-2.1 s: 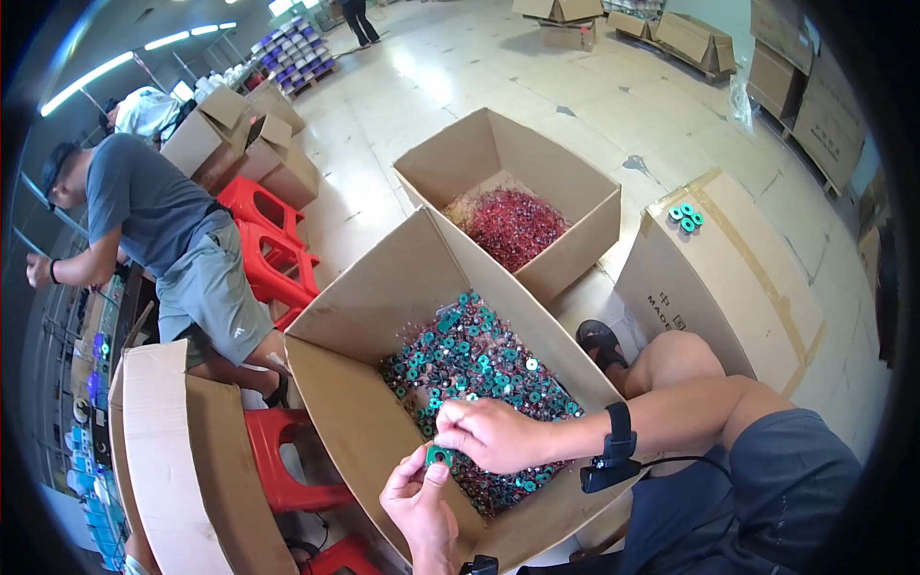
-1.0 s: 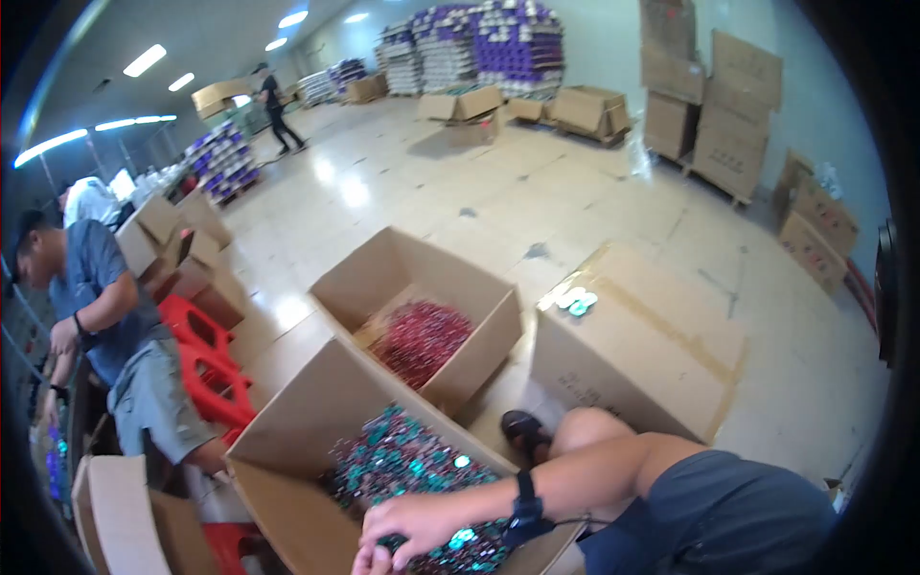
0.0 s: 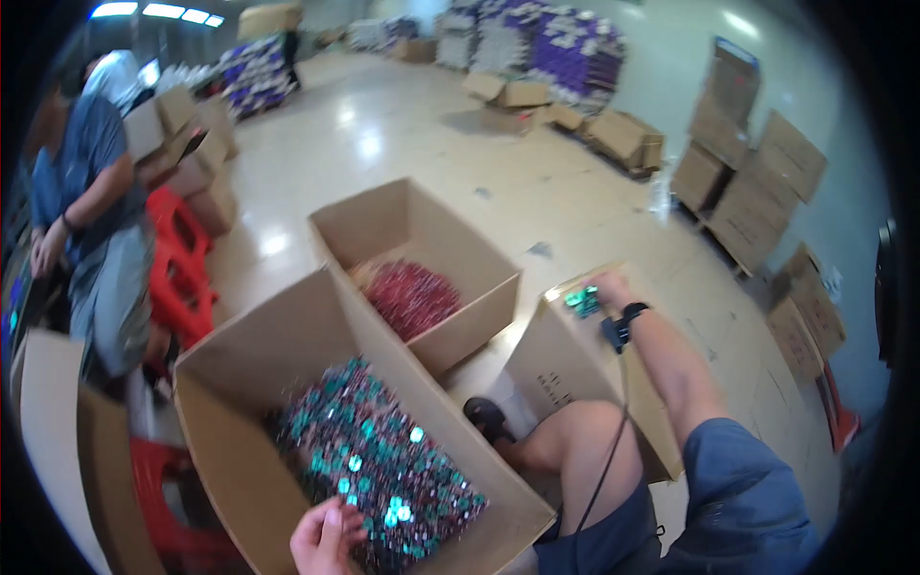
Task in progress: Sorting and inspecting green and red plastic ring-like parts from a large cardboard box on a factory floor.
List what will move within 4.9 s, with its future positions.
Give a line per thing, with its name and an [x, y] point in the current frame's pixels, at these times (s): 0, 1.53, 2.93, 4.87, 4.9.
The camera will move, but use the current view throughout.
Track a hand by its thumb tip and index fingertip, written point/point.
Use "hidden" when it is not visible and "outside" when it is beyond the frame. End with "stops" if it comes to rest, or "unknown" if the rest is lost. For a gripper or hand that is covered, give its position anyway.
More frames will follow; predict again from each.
left hand: [334, 513]/[338, 501] [284, 505]/[290, 497] [337, 518]/[317, 500] stops
right hand: [588, 286]/[599, 284] [345, 513]/[328, 509] [329, 497]/[343, 495] [335, 492]/[346, 489] [334, 491]/[346, 489]

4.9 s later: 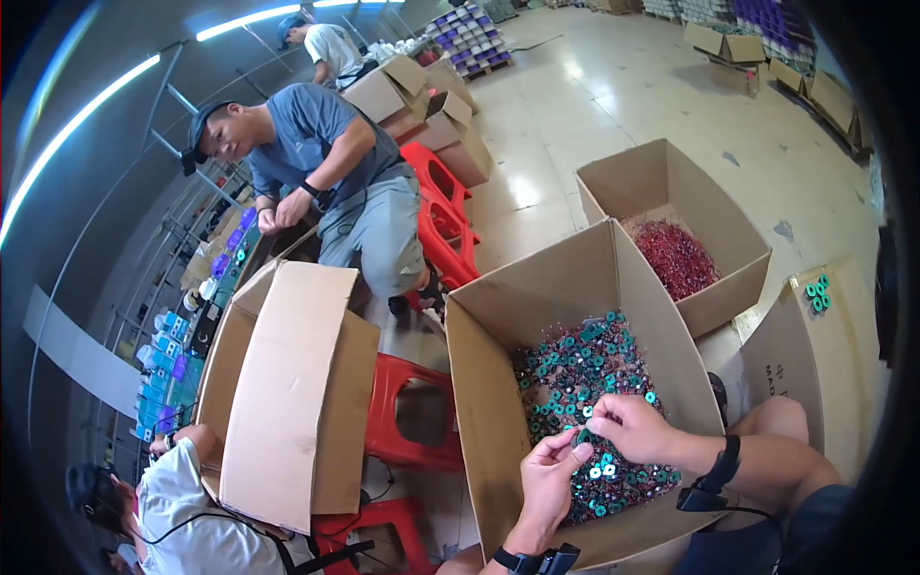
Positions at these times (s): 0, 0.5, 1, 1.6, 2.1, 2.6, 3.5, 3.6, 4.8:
left hand: [585, 446]/[575, 430] [590, 446]/[579, 430] [570, 445]/[565, 429] [567, 447]/[562, 430] [575, 446]/[567, 432] [576, 447]/[565, 432] [572, 449]/[569, 437] [580, 446]/[584, 438] [566, 430]/[581, 439]
right hand: [590, 425]/[600, 425] [594, 427]/[601, 431] [584, 422]/[591, 426] [591, 433]/[593, 431] [598, 429]/[603, 425] [597, 432]/[600, 427] [614, 372]/[620, 303] [591, 466]/[574, 431] [809, 247]/[813, 251]

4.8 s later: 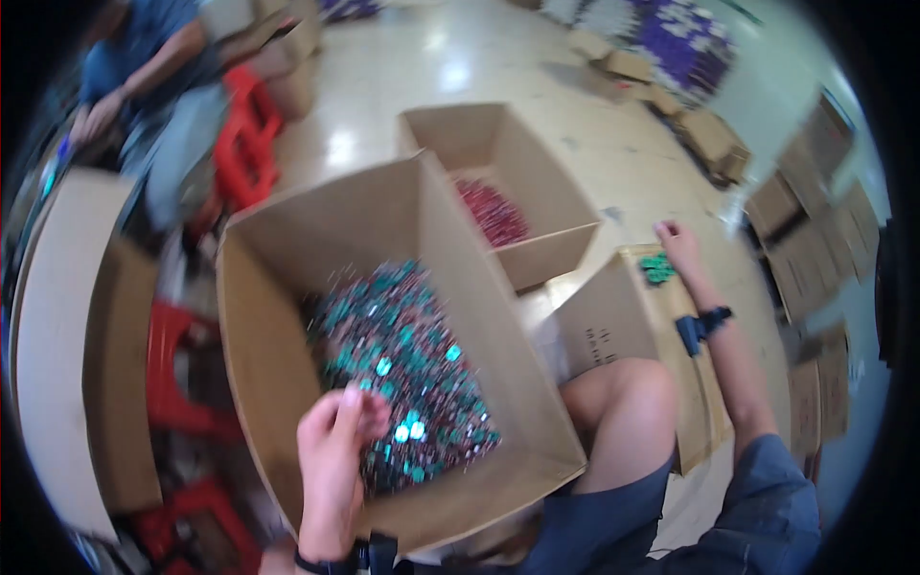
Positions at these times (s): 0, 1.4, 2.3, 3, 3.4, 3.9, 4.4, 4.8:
green ring-shaped part: hidden [401, 439] [390, 401] [388, 398] [390, 388] [387, 389] [369, 388] [350, 400]
left hand: [351, 389]/[372, 400] [389, 405]/[416, 399] [391, 403]/[387, 380] [394, 402]/[384, 381] [396, 396]/[384, 376] [391, 397]/[380, 379] [373, 391]/[364, 379] [348, 405]/[352, 394]
right hand: [654, 227]/[657, 232] [396, 376]/[388, 368] [405, 393]/[411, 389] [393, 387]/[406, 385] [396, 376]/[408, 380] [398, 379]/[409, 389] [378, 410]/[389, 409] [466, 251]/[451, 252]

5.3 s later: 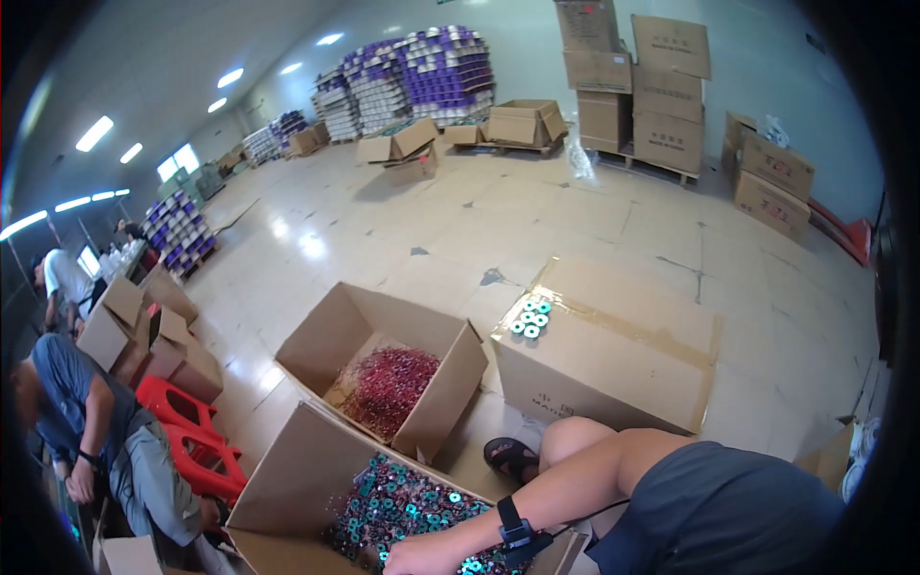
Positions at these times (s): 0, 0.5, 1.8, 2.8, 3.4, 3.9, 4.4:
green ring-shaped part: [467, 423] [522, 285] hidden hidden hidden hidden hidden
left hand: outside/[394, 574] outside outside outside outside stops
right hand: outside [513, 288]/[520, 279] [505, 550]/[506, 546] outside outside/[385, 573] outside outside/[387, 574]

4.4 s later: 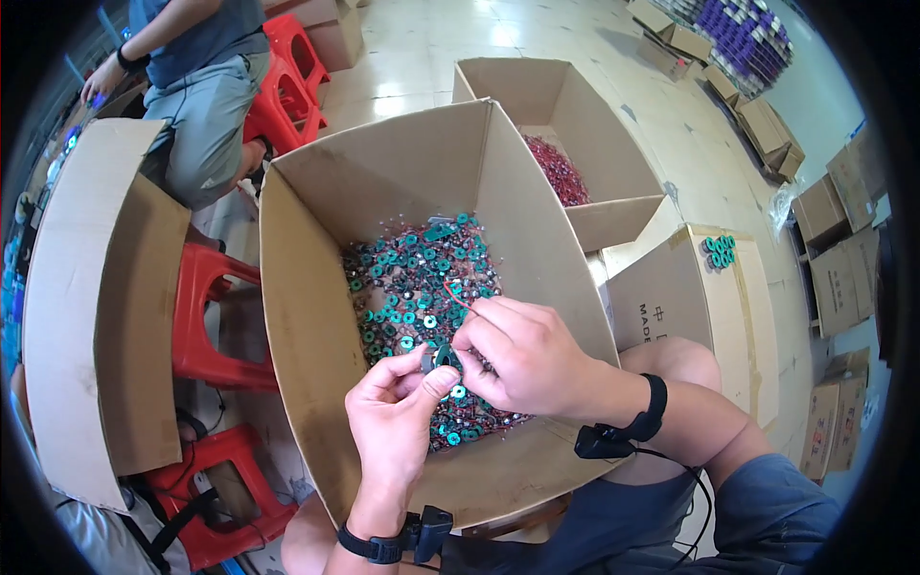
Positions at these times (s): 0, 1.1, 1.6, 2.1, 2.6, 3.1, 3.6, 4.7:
thin red wire: [457, 298] [463, 299] [468, 292] [474, 284] hidden hidden hidden hidden
left hand: [449, 371]/[431, 347] [455, 375]/[432, 355] [452, 387]/[432, 359] [467, 390]/[423, 347] [439, 395]/[427, 356] [435, 381]/[426, 354] [436, 367]/[426, 345] [435, 367]/[424, 351]
right hand: [471, 351]/[475, 344] [471, 362]/[480, 352] [467, 354]/[476, 349] [473, 345]/[483, 342] [461, 346]/[470, 362] [456, 349]/[471, 350] [456, 331]/[468, 336] [453, 338]/[465, 342]

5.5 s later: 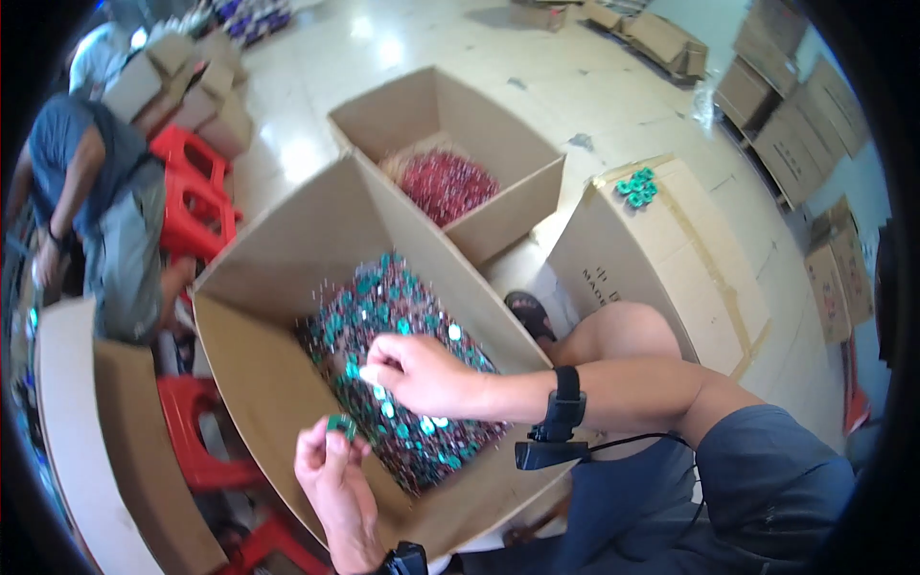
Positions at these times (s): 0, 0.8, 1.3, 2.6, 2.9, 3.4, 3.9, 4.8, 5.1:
green ring-shaped part: [342, 427] [385, 420] [666, 184] hidden hidden hidden hidden hidden hidden
left hand: [332, 433]/[328, 426] [367, 430]/[377, 409] [351, 429]/[376, 414] [270, 443]/[265, 424] [261, 444]/[258, 426] [320, 418]/[350, 412] [375, 408]/[381, 381] [357, 424]/[348, 398] [363, 426]/[352, 400]
right hand: [367, 373]/[380, 376] [400, 442]/[372, 414] [662, 172]/[669, 182] [425, 455]/[405, 450] [400, 443]/[397, 442] [352, 433]/[380, 458] [388, 420]/[415, 388] [370, 392]/[376, 393] [367, 397]/[377, 402]

